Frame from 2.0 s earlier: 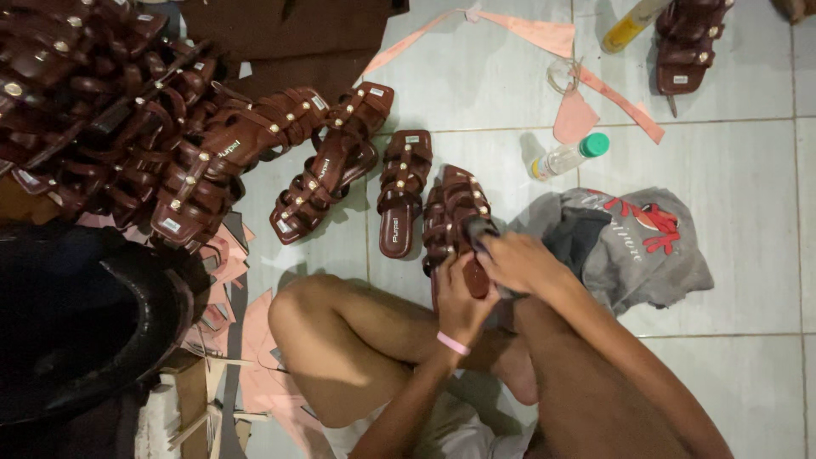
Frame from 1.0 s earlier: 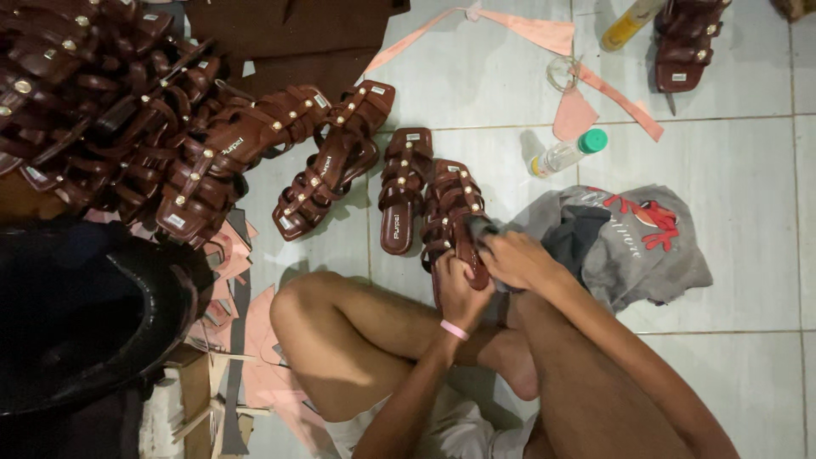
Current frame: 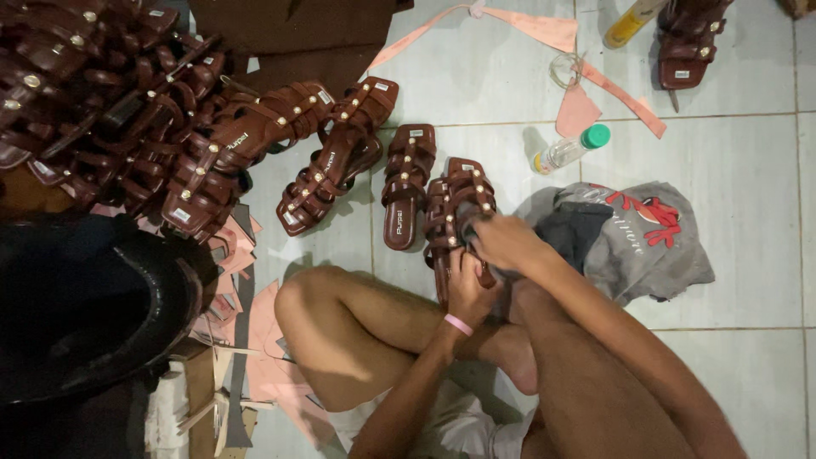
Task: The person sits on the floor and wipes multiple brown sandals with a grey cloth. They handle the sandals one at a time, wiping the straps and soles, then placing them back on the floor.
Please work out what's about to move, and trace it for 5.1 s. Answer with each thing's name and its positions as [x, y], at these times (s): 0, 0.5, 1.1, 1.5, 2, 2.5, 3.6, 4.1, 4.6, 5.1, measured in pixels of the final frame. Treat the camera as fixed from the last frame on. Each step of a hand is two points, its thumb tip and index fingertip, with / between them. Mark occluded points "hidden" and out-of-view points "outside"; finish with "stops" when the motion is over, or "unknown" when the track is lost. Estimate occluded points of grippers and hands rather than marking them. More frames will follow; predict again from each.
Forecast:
brown studded sandal: [472, 214] [472, 218] [475, 218] [478, 207] [472, 129] stops
brown studded sandal: [439, 235] [439, 235] [439, 235] [439, 235] [448, 212] [463, 233] [492, 225] [495, 195] [486, 171] [486, 171]
brown studded sandal: [361, 121] [361, 121] [361, 121] [361, 121] [361, 121] [361, 121] [361, 121] [361, 121] [361, 121] [345, 144]
small clear bottle with green cap: [570, 149] [570, 149] [570, 149] [570, 149] [570, 149] [570, 149] [570, 149] [570, 149] [570, 149] [590, 149]
left hand: [498, 277]/[476, 269] [499, 274]/[475, 267] [498, 274]/[476, 264] [518, 250]/[479, 225] [480, 247]/[450, 211] [440, 255]/[449, 237] [503, 197]/[475, 189] [508, 243]/[465, 191] [462, 202]/[432, 167] [356, 180]/[312, 158]
right hand: [478, 241]/[483, 230] [488, 243]/[493, 236] [499, 261]/[502, 251] [531, 251]/[539, 256] [573, 237]/[572, 252] [571, 245]/[570, 257] [582, 246]/[580, 261] [595, 187]/[612, 193] [568, 150]/[590, 150] [622, 146]/[629, 148]

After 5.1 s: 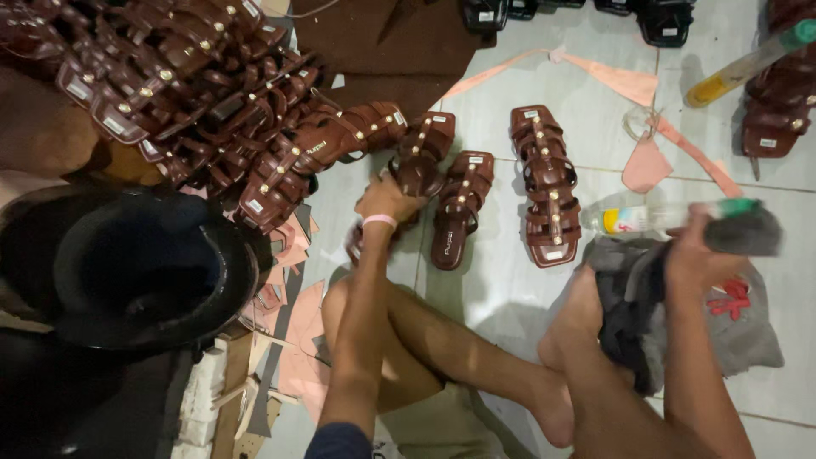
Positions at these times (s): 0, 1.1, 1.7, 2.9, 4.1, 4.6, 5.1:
brown studded sandal: [418, 166] [475, 244] [511, 256] [512, 262] [513, 254] [525, 256] [534, 265]
small clear bottle with green cap: [669, 217] [700, 215] stops
left hand: [423, 202]/[386, 174] [476, 265]/[471, 231] [486, 261]/[511, 256] [505, 269]/[506, 251] [473, 268]/[513, 270] [492, 291]/[510, 281] [476, 278]/[528, 277]
right hand: [704, 219]/[711, 222] [708, 229]/[729, 233] [562, 325]/[577, 320] [537, 290]/[543, 288] [572, 327]/[579, 321] [545, 312]/[570, 322] [584, 324]/[584, 310]

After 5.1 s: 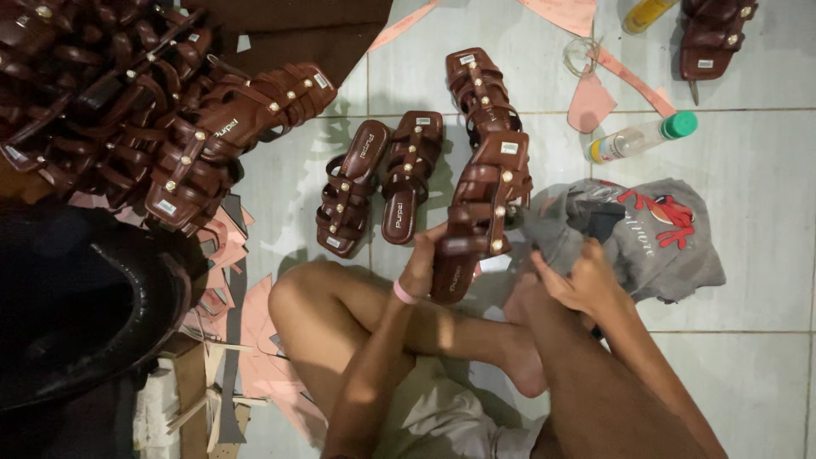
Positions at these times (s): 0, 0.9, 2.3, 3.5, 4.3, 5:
brown studded sandal: [481, 214] [482, 199] [458, 219] [447, 231] stops
brown studded sandal: [351, 189] [351, 189] [351, 189] [345, 175] [420, 229] [505, 306]
grey cloth with red print: [625, 240] [619, 240] [621, 246] [623, 225] [629, 239] outside
small clear bottle with green cap: [640, 138] [640, 138] [640, 138] [630, 131] [640, 137] outside
left hand: [420, 240]/[477, 228] [468, 253]/[462, 199] [425, 238]/[426, 201] [353, 213]/[314, 195] [348, 195]/[368, 179] [484, 246]/[523, 260]
right hand: [539, 266]/[537, 251] [517, 221]/[536, 222] [512, 230]/[516, 211] [632, 157]/[649, 158] [644, 137]/[672, 134] outside

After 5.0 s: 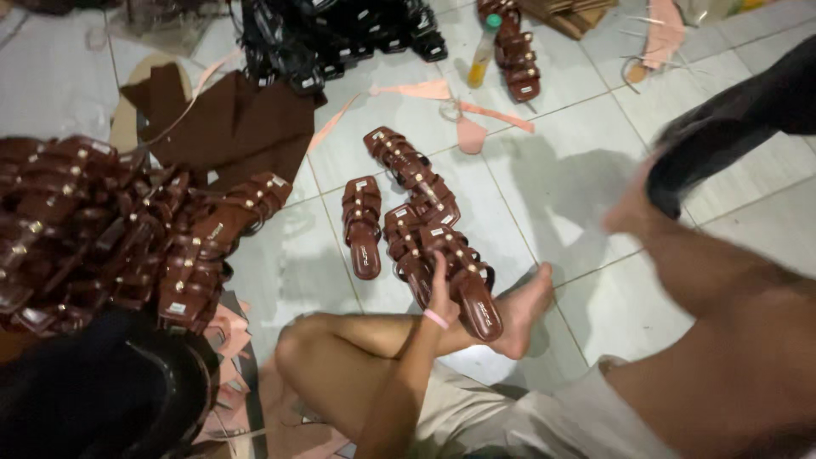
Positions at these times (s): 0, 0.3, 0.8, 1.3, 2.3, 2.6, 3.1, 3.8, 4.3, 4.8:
brown studded sandal: [462, 280] [453, 290] [472, 303] [483, 291] [486, 283] [488, 279] [479, 271] [483, 280] stops
grey cloth with red print: [727, 134] [719, 193] [701, 218] [694, 218] [632, 271] [632, 273] [629, 265] stops
small clear bottle with green cap: [648, 129] [729, 122] [603, 186] [585, 186] stops
left hand: [433, 252]/[468, 253] [423, 261]/[461, 258] [493, 327]/[464, 279] [494, 320]/[463, 272] [503, 337]/[465, 277] [503, 335]/[459, 274] [490, 348]/[488, 312] stops
right hand: [781, 70]/[763, 73] [778, 150]/[753, 149] [621, 182]/[623, 205] [616, 207]/[622, 194] [495, 330]/[513, 331] [494, 305]/[506, 318] [481, 289]/[484, 288] [498, 311]/[496, 302] [507, 323]/[505, 315] [505, 320]/[501, 312]

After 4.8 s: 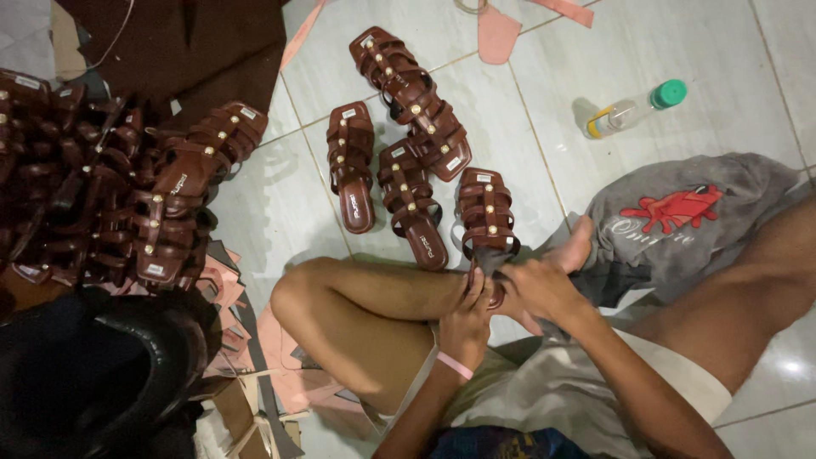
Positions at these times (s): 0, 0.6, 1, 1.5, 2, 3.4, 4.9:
brown studded sandal: [486, 232] [481, 234] [472, 251] [454, 239] [448, 250] [424, 188] [433, 130]
brown studded sandal: [226, 139] [226, 139] [226, 139] [226, 139] [226, 139] [226, 139] [163, 147]
brown studded sandal: [171, 213] [171, 213] [171, 213] [171, 213] [171, 213] [171, 213] [135, 223]
grey cloth with red print: [676, 223] [678, 227] [672, 237] [665, 221] [659, 223] [591, 242] [618, 252]
left hand: [482, 307]/[488, 278] [506, 306]/[473, 259] [439, 284]/[447, 245] [401, 254]/[426, 229] [400, 226]/[386, 198] [387, 179]/[376, 158] [172, 197]/[128, 195]
right hand: [507, 277]/[505, 267] [529, 274]/[541, 255] [534, 216]/[553, 219] [523, 251]/[521, 237] [498, 230]/[514, 225] [468, 205]/[474, 189] [675, 223]/[647, 222]

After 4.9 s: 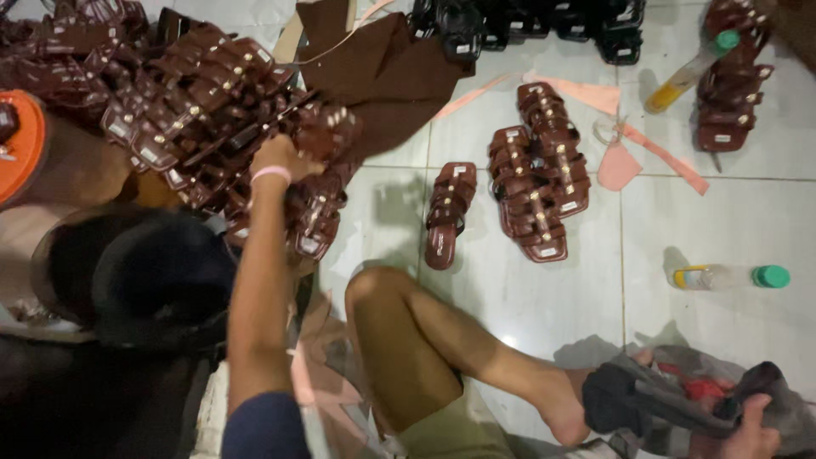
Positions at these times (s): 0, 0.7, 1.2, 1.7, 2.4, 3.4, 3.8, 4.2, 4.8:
brown studded sandal: [325, 131] [603, 284] [599, 289] [598, 261] [607, 256] [599, 249] [601, 256] [597, 273] [602, 277]
brown studded sandal: [283, 179] [570, 380] [561, 365] [564, 349] [576, 367] stops
grey cloth with red print: [689, 402] [739, 390] [795, 386] [745, 359] [731, 349] [733, 348] [737, 373] [751, 387] [762, 389]
small clear bottle with green cap: [728, 277] [728, 277] [728, 277] [728, 277] [757, 274] [762, 250] [776, 264] stops
left hand: [321, 172]/[288, 155] [622, 326]/[588, 303] [590, 309]/[586, 294] [583, 272]/[584, 262] [581, 256]/[590, 233] [573, 234]/[587, 225] [579, 242]/[586, 238] [587, 261]/[582, 256] [577, 264]/[586, 265]
right hand: [764, 399]/[731, 386] [717, 305]/[727, 303] outside [799, 306]/outside [776, 267]/[793, 274] [773, 247]/[810, 253] [628, 322]/[640, 328] [617, 291]/[619, 285] [615, 311]/[616, 296]

